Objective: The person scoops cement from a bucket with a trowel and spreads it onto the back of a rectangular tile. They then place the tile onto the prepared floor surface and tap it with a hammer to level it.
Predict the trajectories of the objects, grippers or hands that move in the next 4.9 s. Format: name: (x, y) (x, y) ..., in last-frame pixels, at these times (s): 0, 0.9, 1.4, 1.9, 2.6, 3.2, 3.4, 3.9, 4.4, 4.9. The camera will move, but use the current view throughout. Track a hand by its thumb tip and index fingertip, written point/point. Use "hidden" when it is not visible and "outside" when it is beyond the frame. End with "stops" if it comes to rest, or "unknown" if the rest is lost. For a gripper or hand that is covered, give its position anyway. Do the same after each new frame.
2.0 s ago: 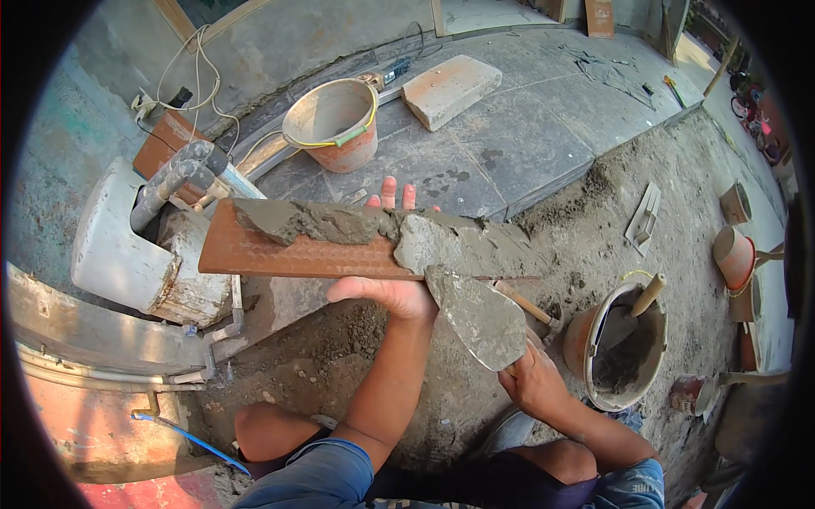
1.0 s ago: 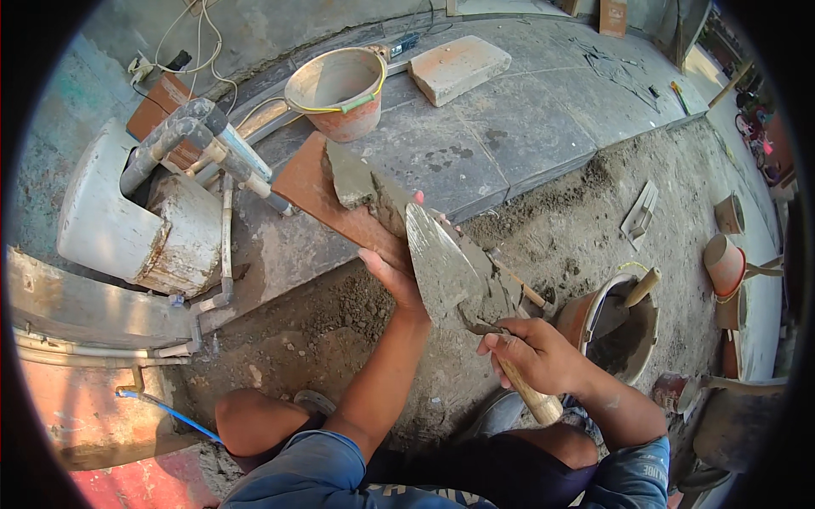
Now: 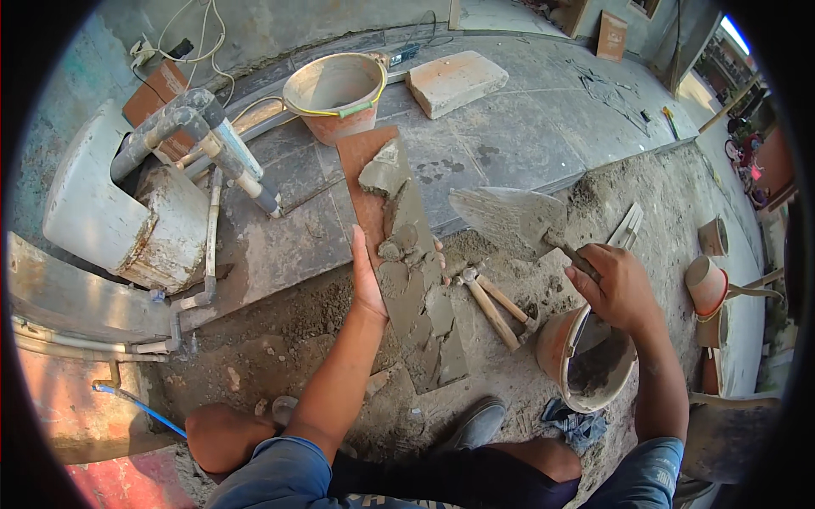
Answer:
long rectangular tile: (404, 258) (421, 320) (424, 288) (416, 256) (526, 315) (550, 312) stops
pointed trowel with wooden handle: (528, 229) (539, 230) (497, 309) (459, 305) (587, 352) (565, 358) (571, 361) (565, 348) (564, 371) (570, 367)
left hand: (350, 229)/(422, 227) (403, 289)/(440, 319) (402, 259)/(452, 279) (387, 243)/(446, 250) (509, 278)/(539, 307) (542, 277)/(560, 317) (543, 277)/(561, 317) stops
right hand: (570, 272)/(587, 269) (583, 243)/(600, 244) (516, 330)/(510, 361) (488, 345)/(484, 373) (587, 379)/(589, 381) (570, 380)/(574, 376) (574, 393)/(575, 392) (563, 386)/(565, 386) (576, 404)/(575, 399) (564, 385)/(562, 396)

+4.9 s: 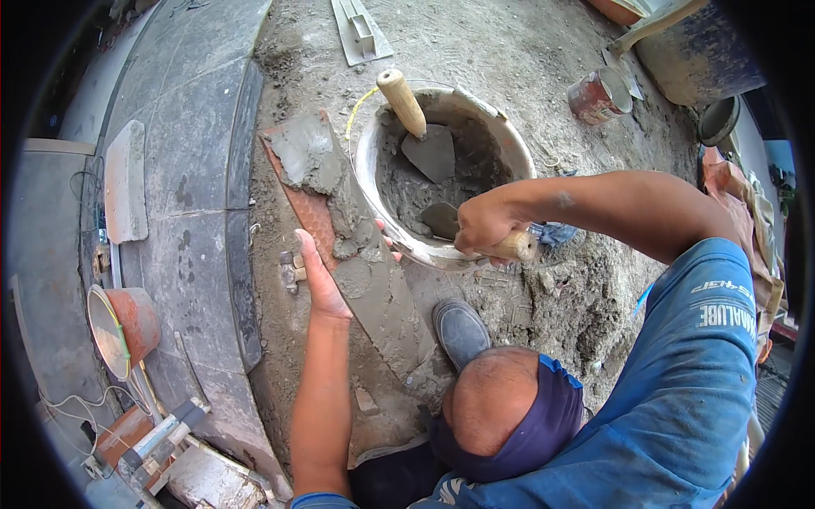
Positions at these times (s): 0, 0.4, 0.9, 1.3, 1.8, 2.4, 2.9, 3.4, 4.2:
long rectangular tile: (346, 242) (348, 241) (287, 305) (267, 335) (276, 352) (271, 381) (280, 360) (296, 351) (261, 379)
pointed trowel with wooden handle: (448, 223) (441, 211) (349, 216) (273, 290) (250, 266) (203, 232) (183, 215) (225, 294) (258, 321)
left hand: (291, 234)/(364, 212) (288, 240)/(365, 219) (234, 299)/(285, 260) (216, 336)/(249, 291) (223, 355)/(248, 305) (228, 395)/(267, 333) (245, 376)/(269, 322) (253, 354)/(275, 310) (213, 381)/(227, 337)
right hand: (463, 250)/(479, 255) (491, 230)/(469, 237) (437, 320)/(400, 267) (380, 369)/(344, 318) (319, 277)/(313, 231) (221, 196)/(243, 143) (221, 196)/(258, 126) (259, 293)/(280, 250) (290, 315)/(333, 309)

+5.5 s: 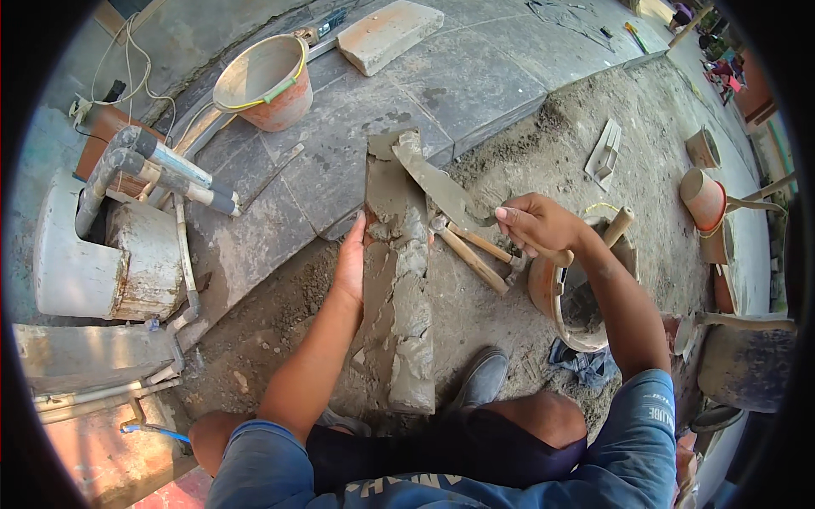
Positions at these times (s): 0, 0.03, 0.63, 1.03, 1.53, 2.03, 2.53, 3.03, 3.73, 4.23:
long rectangular tile: (396, 267) (396, 267) (376, 255) (362, 230) (336, 196) (273, 193) (227, 236) (194, 265) (202, 244) (384, 249)
pointed trowel with wooden handle: (458, 204) (451, 209) (450, 324) (490, 372) (477, 282) (437, 305) (411, 274) (328, 273) (492, 265) (592, 303)
left hand: (361, 212)/(400, 208) (359, 211)/(396, 205) (332, 198)/(371, 193) (300, 180)/(349, 159) (236, 182)/(284, 126) (186, 232)/(213, 161) (179, 307)/(177, 214) (183, 347)/(158, 229) (162, 324)/(163, 213) (278, 238)/(336, 184)
right hand: (506, 212)/(520, 238) (495, 218)/(510, 243) (504, 331)/(528, 339) (549, 365)/(560, 376) (515, 327)/(529, 343) (493, 340)/(508, 357) (462, 320)/(480, 343) (375, 318)/(411, 343) (555, 319)/(576, 313) (600, 332)/(603, 331)

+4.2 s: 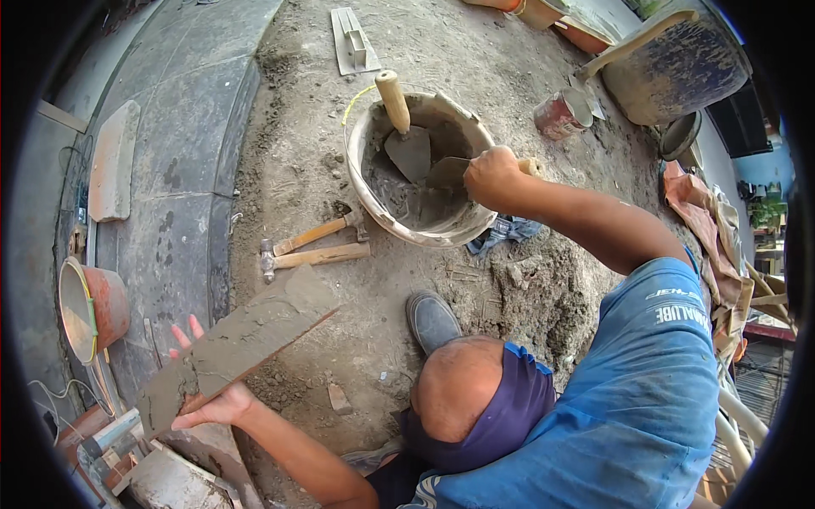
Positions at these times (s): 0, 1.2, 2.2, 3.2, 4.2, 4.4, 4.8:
long rectangular tile: (236, 347) (215, 338) (155, 395) (225, 311) (241, 300) (231, 307) (179, 341)
pointed trowel with wooden handle: (450, 174) (464, 184) (321, 294) (463, 167) (460, 248) (434, 251) (434, 179)
orange bucket of cement: (423, 168) (423, 168) (423, 168) (423, 168) (437, 226) (426, 227) (419, 245)
left hand: (177, 432)/(166, 348) (176, 431)/(151, 348) (175, 431)/(124, 366) (189, 417)/(161, 338) (189, 406)/(168, 322) (187, 415)/(162, 330) (189, 418)/(143, 332)
right hand: (484, 191)/(488, 185) (513, 203)/(495, 215) (382, 322)/(358, 302) (500, 178)/(503, 175) (500, 249)/(512, 244) (476, 253)/(489, 246) (506, 252)/(483, 228)

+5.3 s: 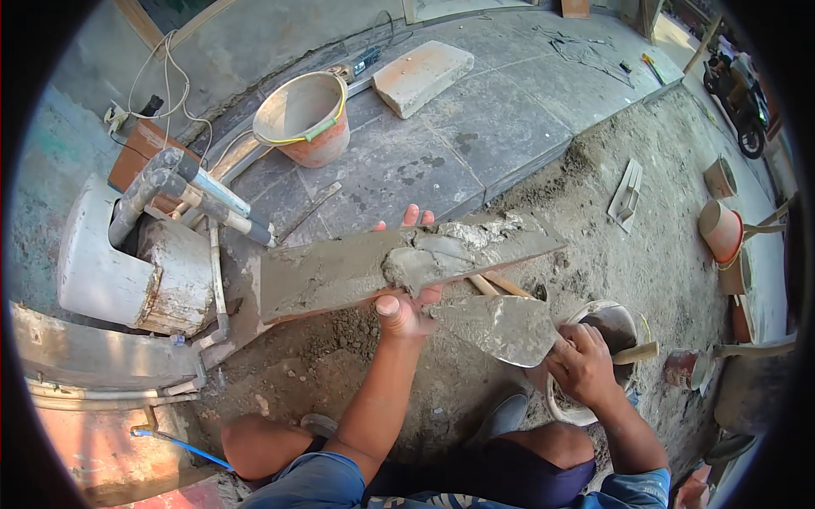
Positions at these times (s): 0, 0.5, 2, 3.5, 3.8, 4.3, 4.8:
long rectangular tile: (401, 265) (373, 272) (345, 211) (410, 204) (404, 194) (360, 191) (321, 188)
pointed trowel with wooden handle: (512, 331) (498, 317) (517, 300) (578, 391) (578, 410) stops
left hand: (379, 315)/(382, 214) (361, 315)/(361, 218) (294, 232)/(316, 201) (307, 210)/(370, 202) (287, 193)/(360, 192) (246, 163)/(338, 173) (215, 134)/(314, 138)
right hand: (548, 363)/(549, 338) (551, 330)/(543, 303) (562, 368)/(542, 366) (590, 407)/(599, 401) (583, 241)/(571, 216) (540, 257)/(542, 240) (470, 308)/(496, 306)

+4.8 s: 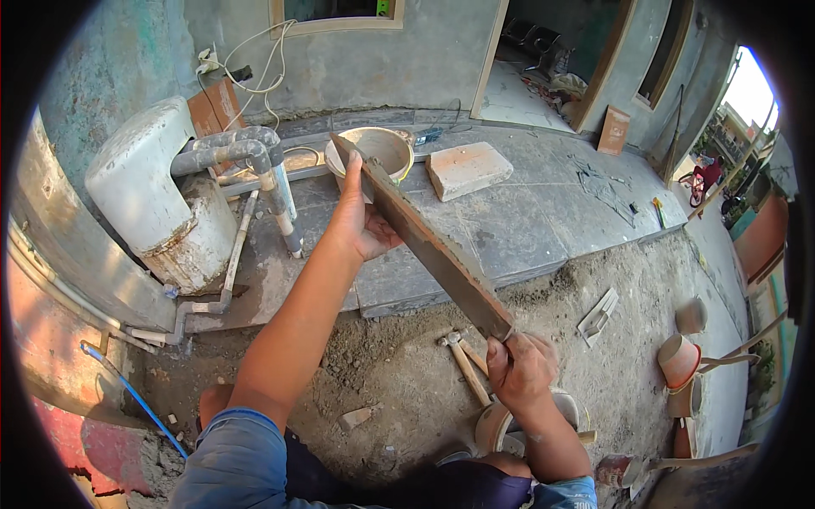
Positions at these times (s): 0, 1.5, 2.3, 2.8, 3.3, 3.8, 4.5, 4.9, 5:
long rectangular tile: (418, 233) (440, 179) (423, 176) (390, 237) (398, 259) (404, 250) (425, 253) (440, 241) (447, 238)
left hand: (349, 151)/(402, 192) (362, 135)/(385, 137) (332, 136)/(375, 134) (317, 161)/(387, 169) (312, 193)/(364, 151) (347, 179)/(405, 159) (421, 183)/(422, 203) (444, 163)/(441, 193) (452, 161)/(448, 193)
right hand: (488, 338)/(507, 338) (456, 254)/(486, 255) (441, 273)/(477, 267) (466, 317)/(491, 313) (515, 305)/(415, 278) (482, 326)/(418, 276) (443, 341)/(426, 307) (469, 319)/(440, 283) (479, 313)/(450, 278)

